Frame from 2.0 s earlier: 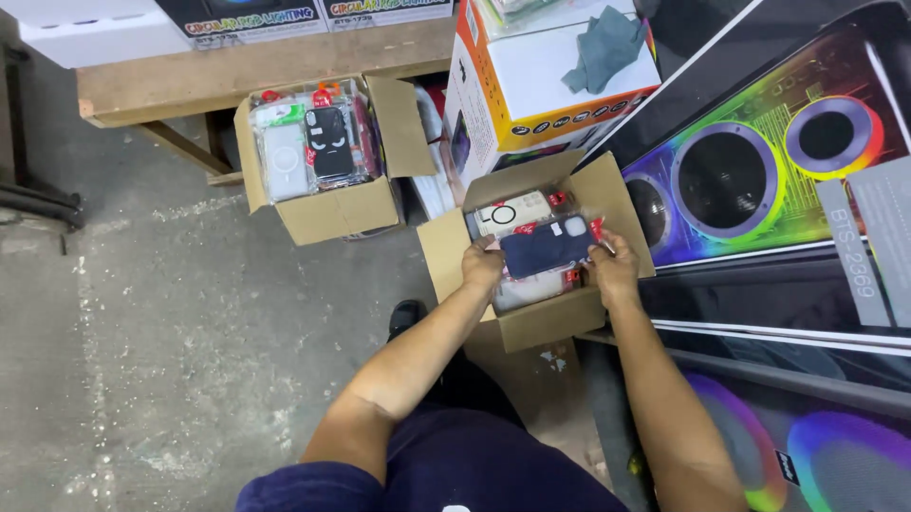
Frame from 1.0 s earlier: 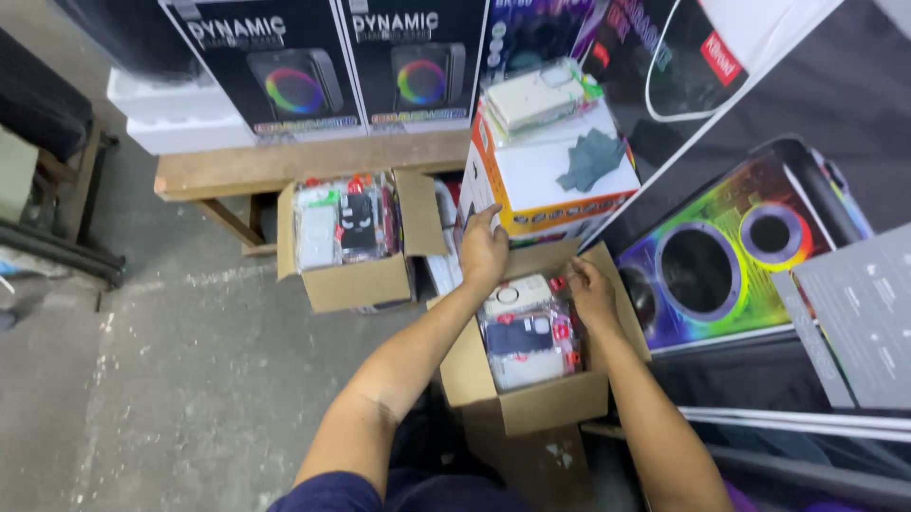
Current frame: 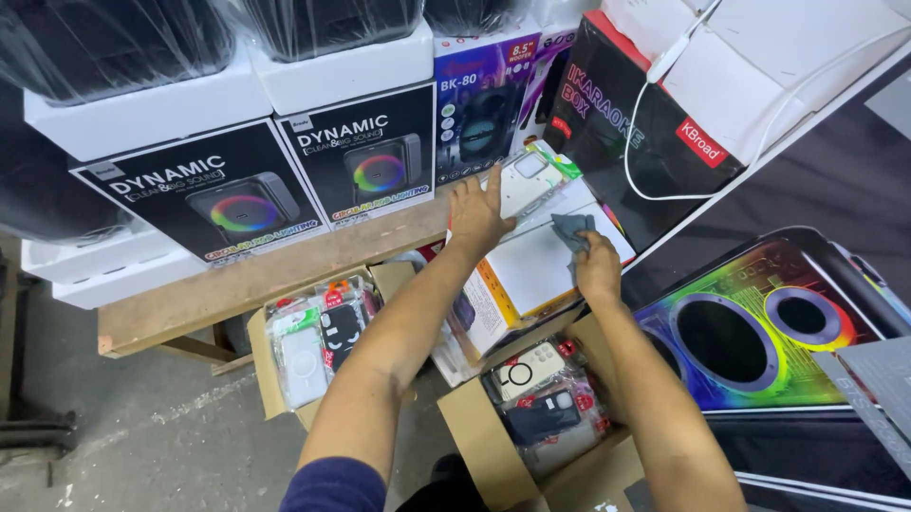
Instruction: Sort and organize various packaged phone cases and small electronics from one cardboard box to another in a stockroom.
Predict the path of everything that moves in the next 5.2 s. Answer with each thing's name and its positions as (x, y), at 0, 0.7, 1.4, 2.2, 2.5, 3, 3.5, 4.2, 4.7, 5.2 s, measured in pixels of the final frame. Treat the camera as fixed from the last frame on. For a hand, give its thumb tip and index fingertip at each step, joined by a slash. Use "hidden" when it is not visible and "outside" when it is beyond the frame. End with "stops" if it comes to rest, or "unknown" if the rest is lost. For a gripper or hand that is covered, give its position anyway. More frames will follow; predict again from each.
cream phone case with green tag: (524, 182) (550, 265) (557, 273) (566, 282) (556, 271) (534, 274) (541, 273) (584, 369) (576, 423) (567, 446)
gray-blue cleaning cloth: (575, 230) (593, 262) (537, 243) (628, 294) (613, 267) (574, 237) (597, 263) (600, 249) stops
left hand: (514, 222)/(495, 167) (533, 304)/(526, 243) (530, 316)/(518, 261) (534, 327)/(551, 298) (524, 271)/(514, 269) (517, 289)/(506, 286) (516, 290)/(498, 271) (508, 393)/(499, 364) (537, 446)/(529, 429) (538, 476)/(520, 451)
right hand: (583, 253)/(577, 237) (597, 276)/(597, 252) (534, 273)/(529, 252) (639, 302)/(646, 296) (618, 279)/(626, 274) (564, 248)/(570, 236) (603, 271)/(607, 257) (637, 354)/(652, 325) (635, 420)/(637, 399) (627, 436)/(632, 414)

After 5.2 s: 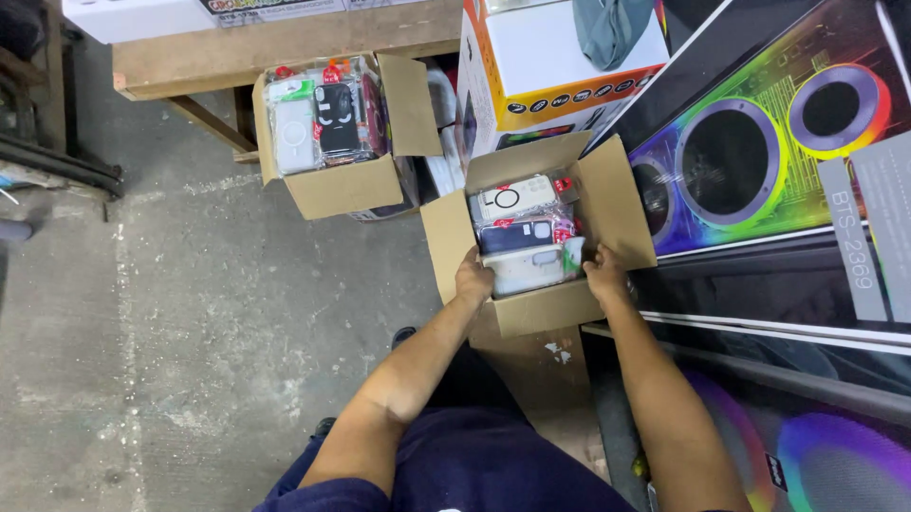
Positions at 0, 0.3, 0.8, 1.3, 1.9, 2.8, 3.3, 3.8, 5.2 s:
white IP13 phone case with yellow tag: outside outside outside outside outside (546, 33) (542, 38) (552, 34) (527, 37)
gray-blue cleaning cloth: (612, 28) (612, 28) (612, 28) outside outside outside outside (616, 48) (599, 22)
left hand: (487, 269)/(477, 248) (497, 249)/(484, 227) (491, 120)/(494, 89) outside outside (520, 69)/outside (527, 64)/(532, 28) (531, 64)/(533, 31) (492, 27)/(492, 15)
right hand: (586, 262)/(600, 247) (595, 241)/(599, 227) (581, 124)/(578, 102) outside (579, 20)/outside (538, 22)/outside (575, 16)/(590, 1) (613, 70)/(620, 55) (592, 35)/(601, 26)

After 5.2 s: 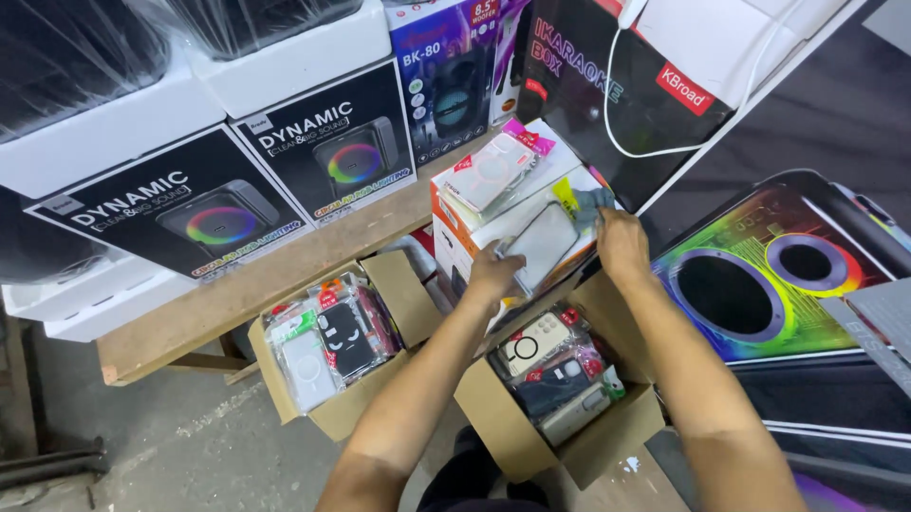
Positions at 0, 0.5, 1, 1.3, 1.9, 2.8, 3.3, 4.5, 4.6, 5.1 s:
white IP13 phone case with yellow tag: (542, 242) (559, 268) (567, 334) (555, 350) (546, 345) (530, 333) stops
pale pink phone case with red tag: (490, 171) (490, 171) (490, 171) (490, 171) (490, 171) (490, 162) (528, 171) (536, 225) (538, 226) (555, 220)
gray-blue cleaning cloth: (592, 205) (585, 199) (585, 199) (585, 199) (585, 199) (547, 176) (599, 174) (589, 200) (597, 208) (635, 203)
left hand: (522, 258)/(512, 241) (548, 347)/(567, 324) (548, 389)/(527, 375) (542, 412)/(527, 392) (540, 413)/(522, 389) (500, 203)/(469, 155) (512, 215)/(493, 150) (535, 259)/(521, 226) (538, 263)/(523, 227) (531, 229)/(530, 227)
right hand: (598, 223)/(600, 213) (624, 236)/(608, 228) (635, 346)/(648, 317) (624, 360)/(622, 337) (618, 349)/(613, 331) (526, 204)/(537, 181) (610, 198)/(610, 177) (578, 224)/(580, 208) (588, 233)/(588, 215) (644, 209)/(642, 200)

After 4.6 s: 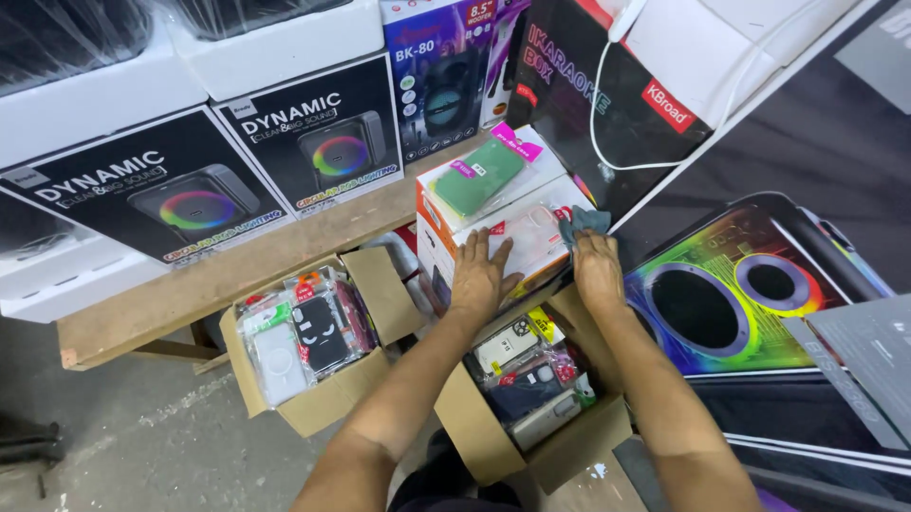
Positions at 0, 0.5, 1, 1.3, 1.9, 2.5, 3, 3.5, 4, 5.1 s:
pale pink phone case with red tag: (525, 239) (543, 235) (510, 251) (514, 251) (548, 279) (554, 372) (535, 387) (527, 373) stops
green phone case with magenta tag: (481, 175) (481, 175) (481, 175) (481, 175) (481, 175) (481, 175) (481, 175) (481, 175) (481, 175) (519, 216)
gray-blue cleaning cloth: (585, 225) (623, 225) (534, 211) (561, 226) (564, 212) (564, 212) (564, 212) (564, 212) (530, 199) (515, 191)
left hand: (523, 280)/(509, 242) (517, 246)/(516, 243) (495, 260)/(482, 257) (492, 261)/(482, 258) (516, 330)/(533, 315) (517, 405)/(509, 389) (515, 434)/(505, 408) (507, 399)/(502, 376) (460, 242)/(449, 213) (508, 261)/(490, 202)
right hand: (574, 251)/(576, 233) (633, 233)/(631, 222) (532, 231)/(534, 210) (557, 243)/(561, 233) (611, 231)/(581, 228) (597, 363)/(610, 340) (591, 386)/(602, 356) (584, 334)/(579, 316) (532, 208)/(554, 187) (519, 218)/(513, 196)

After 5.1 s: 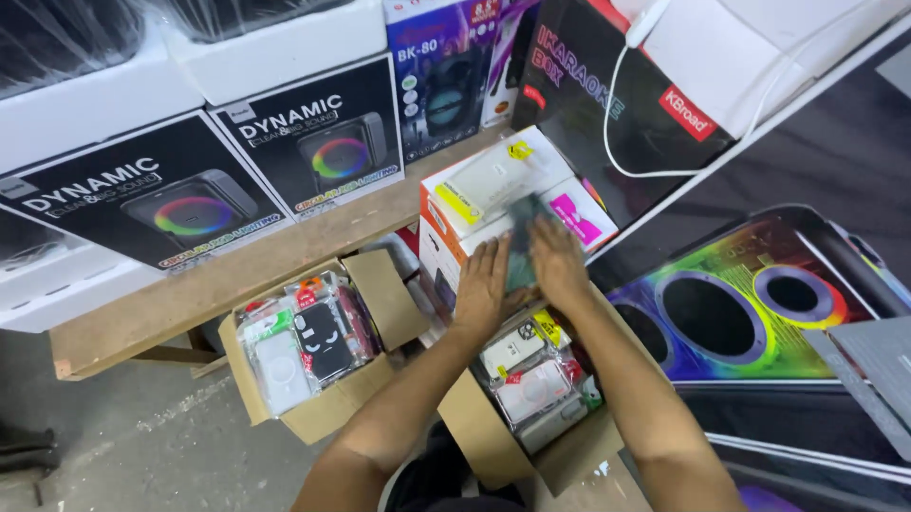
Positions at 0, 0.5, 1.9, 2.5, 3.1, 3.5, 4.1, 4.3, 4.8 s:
green phone case with magenta tag: (534, 245) (535, 244) (510, 245) (518, 245) (580, 353) (563, 399) (553, 418) stops
gray-blue cleaning cloth: (528, 218) (563, 192) (543, 199) (591, 225) (610, 268) stops
left hand: (524, 295)/(506, 235) (527, 289)/(521, 252) (495, 258)/(485, 254) (492, 290)/(485, 269) (535, 408)/(516, 374) (535, 439)/(523, 419) (525, 459)/(509, 435) (524, 446)/(508, 422) (477, 312)/(480, 288)
right hand: (534, 248)/(527, 224) (562, 217)/(562, 201) (540, 220)/(544, 206) (606, 219)/(609, 214) (634, 351)/(640, 333) (611, 399)/(614, 387) (603, 412)/(612, 389) (611, 399)/(609, 385) (575, 268)/(578, 247)

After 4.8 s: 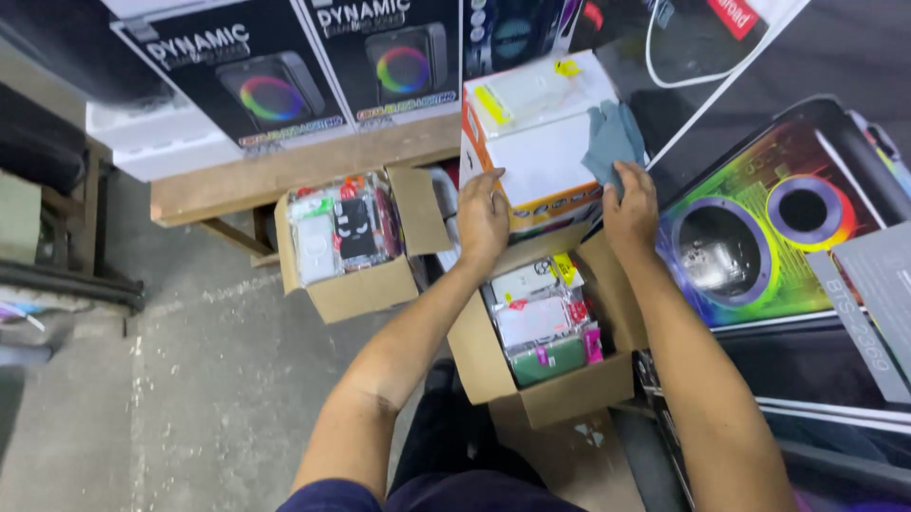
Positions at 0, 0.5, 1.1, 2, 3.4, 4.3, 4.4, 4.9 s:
clear phone case with yellow labels: (530, 91) (534, 76) (561, 124) (566, 136) (555, 109) (575, 311) (571, 315) (567, 320)
gray-blue cleaning cloth: (613, 142) (612, 120) (545, 137) (625, 162) (628, 156) (641, 164) stops
left hand: (498, 197)/(506, 172) (522, 118)/(509, 69) (535, 172)/(534, 96) (547, 169)/(546, 142) (514, 143)/(519, 126) (525, 326)/(522, 310) (521, 328)/(518, 312) (516, 333)/(507, 312)
right hand: (608, 186)/(616, 162) (597, 145)/(603, 129) (544, 157)/(537, 140) (625, 176)/(626, 166) (630, 125)/(634, 128) (621, 301)/(623, 297) (613, 306)/(615, 303) (617, 314)/(620, 296)

